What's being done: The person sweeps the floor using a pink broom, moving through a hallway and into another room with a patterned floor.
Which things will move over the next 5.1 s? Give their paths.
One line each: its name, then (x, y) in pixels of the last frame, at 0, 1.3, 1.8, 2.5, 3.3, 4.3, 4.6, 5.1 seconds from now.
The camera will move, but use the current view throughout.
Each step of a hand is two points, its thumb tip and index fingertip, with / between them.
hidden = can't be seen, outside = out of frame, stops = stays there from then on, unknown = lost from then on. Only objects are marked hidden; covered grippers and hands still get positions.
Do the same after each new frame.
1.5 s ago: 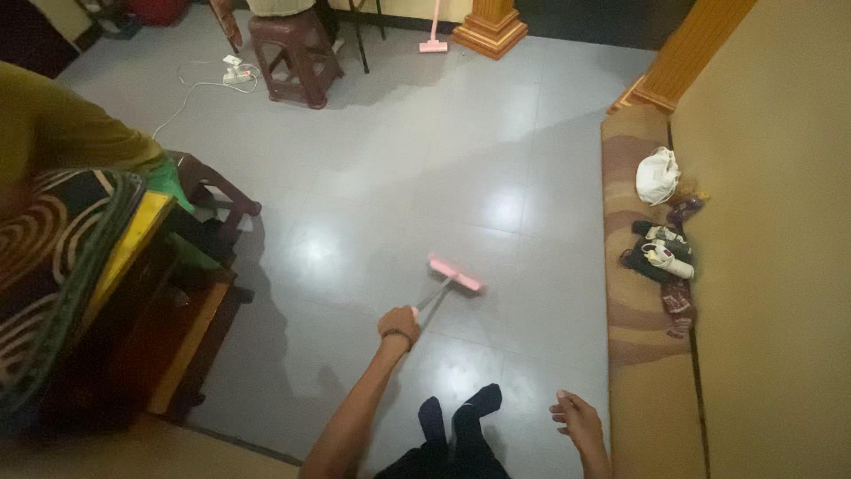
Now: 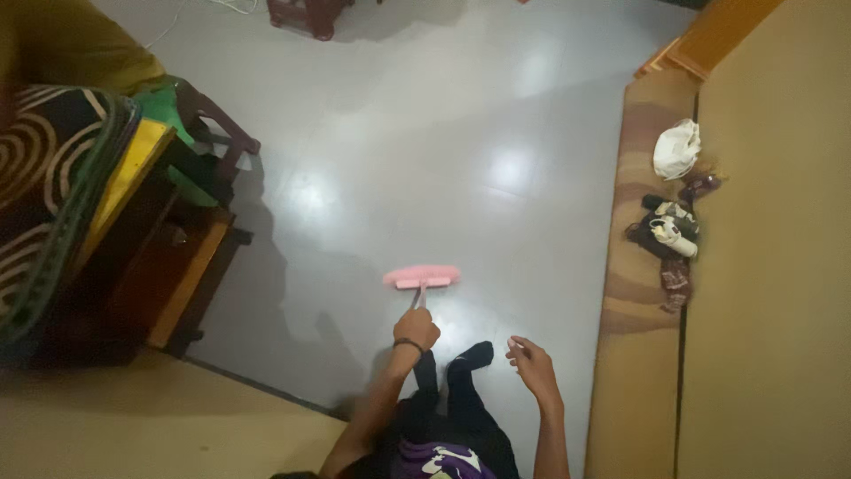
pink broom with grey handle: (423, 283) (415, 252) (416, 238) (414, 243) (408, 295) (416, 256) (430, 229) (423, 268)
left hand: (427, 326)/(425, 325) (402, 325)/(401, 314) (399, 274)/(401, 272) (402, 302)/(402, 296) (385, 319)/(378, 321) (389, 290)/(383, 296) (388, 271)/(385, 275) (392, 300)/(386, 299)
right hand: (510, 342)/(511, 339) (501, 335)/(504, 331) (524, 344)/(523, 341) (507, 334)/(510, 327) (522, 339)/(523, 335) (524, 340)/(524, 337) (526, 335)/(524, 329) (531, 352)/(531, 349)

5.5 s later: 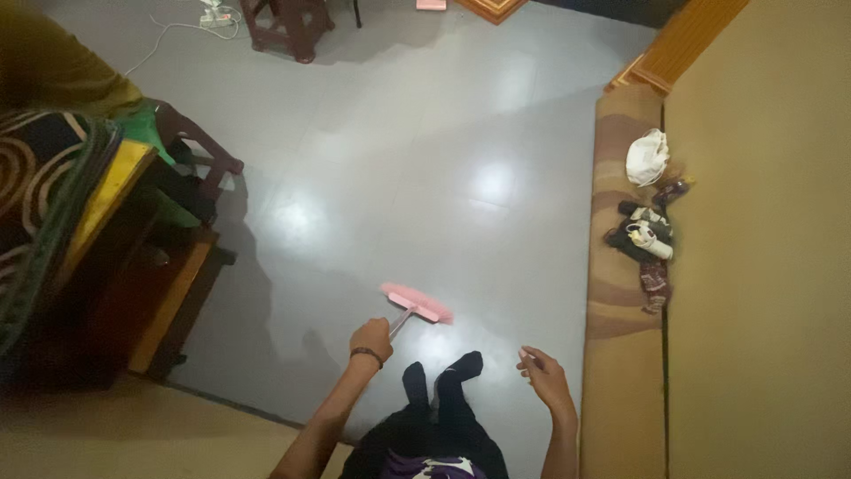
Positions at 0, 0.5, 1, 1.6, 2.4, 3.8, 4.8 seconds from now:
pink broom with grey handle: (412, 309) (436, 278) (449, 248) (431, 294) (423, 285) (416, 285) (432, 249)
left hand: (382, 340)/(382, 334) (395, 289)/(386, 286) (417, 267)/(412, 267) (421, 358)/(423, 356) (376, 302)/(375, 300) (395, 316)/(390, 311) (402, 324)/(406, 311)
right hand: (521, 354)/(522, 350) (523, 352)/(524, 348) (556, 363)/(560, 361) (516, 351)/(517, 348) (551, 365)/(551, 363) (528, 355)/(530, 352) (525, 356)/(525, 353)

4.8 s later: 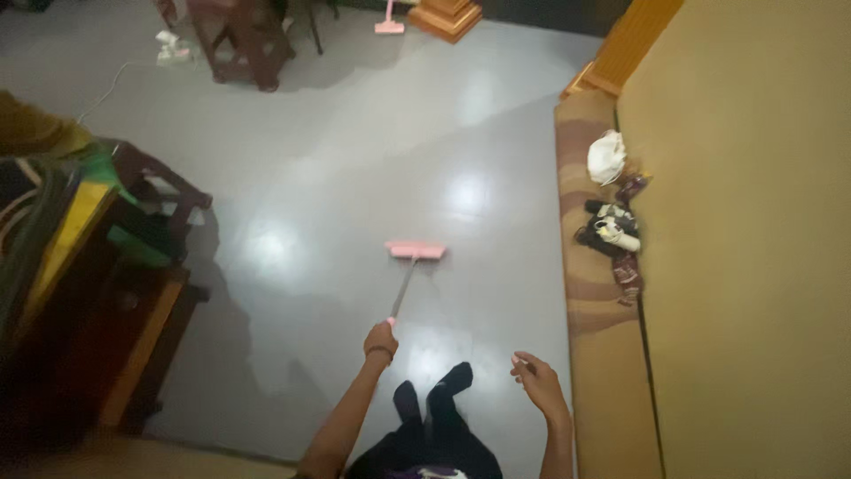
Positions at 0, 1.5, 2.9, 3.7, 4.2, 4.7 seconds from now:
pink broom with grey handle: (414, 258) (474, 289) (515, 259) (523, 232) (548, 177) (553, 182)
left hand: (389, 336)/(393, 323) (504, 374)/(494, 356) (438, 338)/(430, 324) (477, 291)/(475, 285) (501, 207)/(499, 204) (549, 219)/(551, 219)
right hand: (513, 358)/(513, 355) (492, 339)/(486, 344) (576, 352)/(580, 370) (543, 286)/(551, 291) (579, 248)/(586, 256) (587, 237)/(588, 250)

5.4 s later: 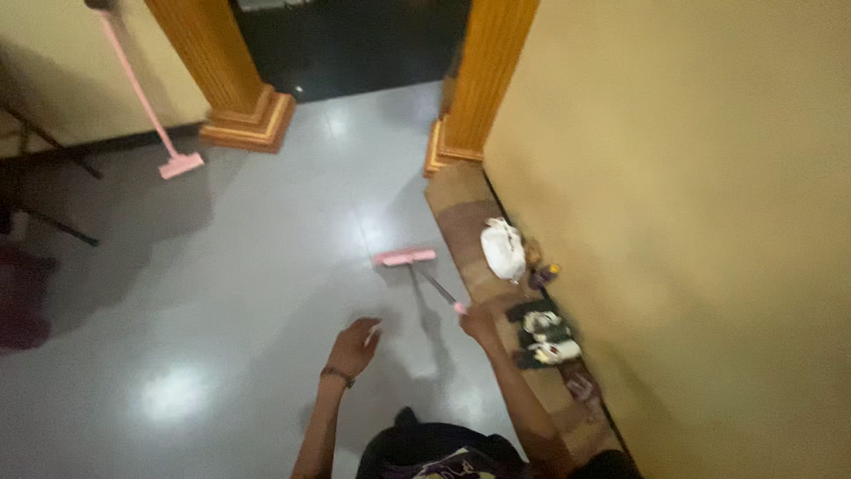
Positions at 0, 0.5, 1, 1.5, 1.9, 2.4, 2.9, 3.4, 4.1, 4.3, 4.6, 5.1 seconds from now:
pink broom with grey handle: (412, 263) (415, 270) (414, 202) (395, 169) (387, 136) (384, 138) (390, 116) (421, 116) (418, 91) (410, 72) (408, 33) (405, 19)
left hand: (376, 331)/(376, 319) (364, 343)/(363, 336) (403, 280)/(404, 276) (350, 212)/(351, 207) (381, 172)/(384, 168) (331, 206)/(330, 202) (373, 135)/(377, 132) (393, 97)/(396, 95) (400, 88)/(400, 86) (414, 82)/(417, 79) (440, 76)/(442, 63) (410, 55)/(405, 50)
right hand: (450, 303)/(460, 309) (455, 315)/(469, 322) (444, 247)/(452, 253) (421, 197)/(425, 207) (416, 181)/(424, 192) (414, 178)/(423, 184) (422, 161)/(427, 167) (439, 150)/(441, 155) (446, 119)/(447, 128) (445, 94)/(450, 106) (441, 66)/(444, 72) (425, 19)/(431, 24)

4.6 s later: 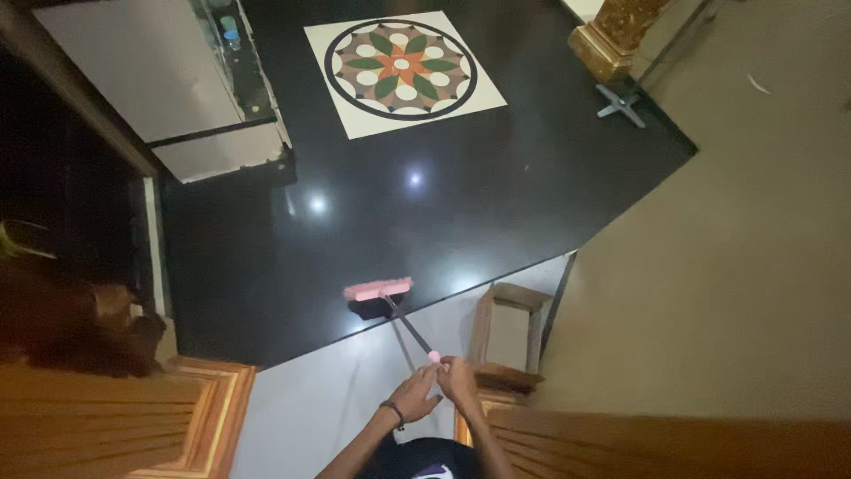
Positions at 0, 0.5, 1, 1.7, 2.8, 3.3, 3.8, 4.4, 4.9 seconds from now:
pink broom with grey handle: (384, 295) (383, 304) (354, 260) (427, 215) (432, 242) (399, 235) (361, 221) (369, 222) (357, 162)
left hand: (440, 395)/(438, 361) (396, 360)/(386, 335) (354, 287)/(347, 271) (360, 280)/(349, 273) (380, 239)/(376, 228) (318, 236)/(313, 227) (322, 229)/(318, 220) (323, 245)/(319, 237) (337, 253)/(333, 245)
right hand: (438, 364)/(440, 359) (410, 305)/(417, 303) (351, 238)/(357, 254) (413, 208)/(413, 214) (462, 198)/(469, 201) (450, 245)/(462, 241) (384, 222)/(393, 225) (411, 260)/(416, 266) (415, 230)/(420, 232)

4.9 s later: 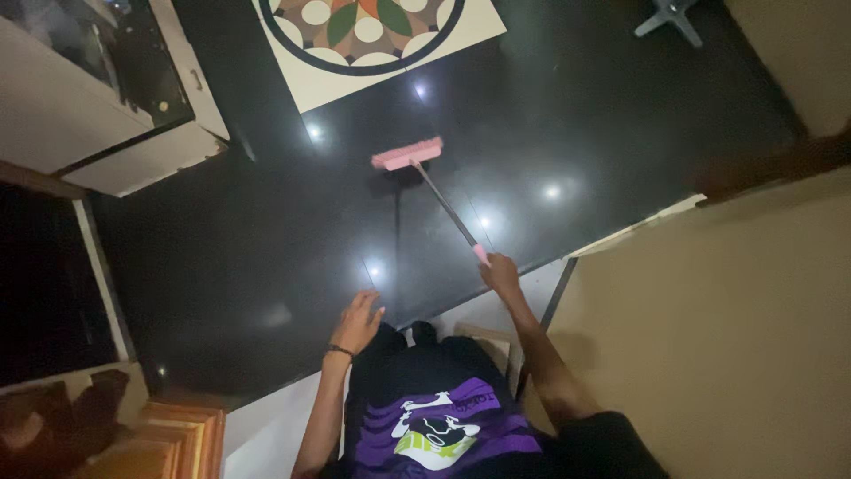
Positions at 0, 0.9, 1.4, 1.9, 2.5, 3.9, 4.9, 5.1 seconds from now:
pink broom with grey handle: (416, 162) (433, 178) (355, 313) (380, 370) (392, 365) outside outside outside
left hand: (382, 310)/(378, 294) (404, 300)/(395, 287) (424, 302)/(407, 282) (403, 289)/(381, 286) (414, 258)/(405, 264) outside outside outside
right hand: (479, 261)/(485, 260) (482, 210)/(492, 206) (421, 272)/(428, 267) (402, 278)/(401, 277) (424, 256)/(422, 259) outside outside outside

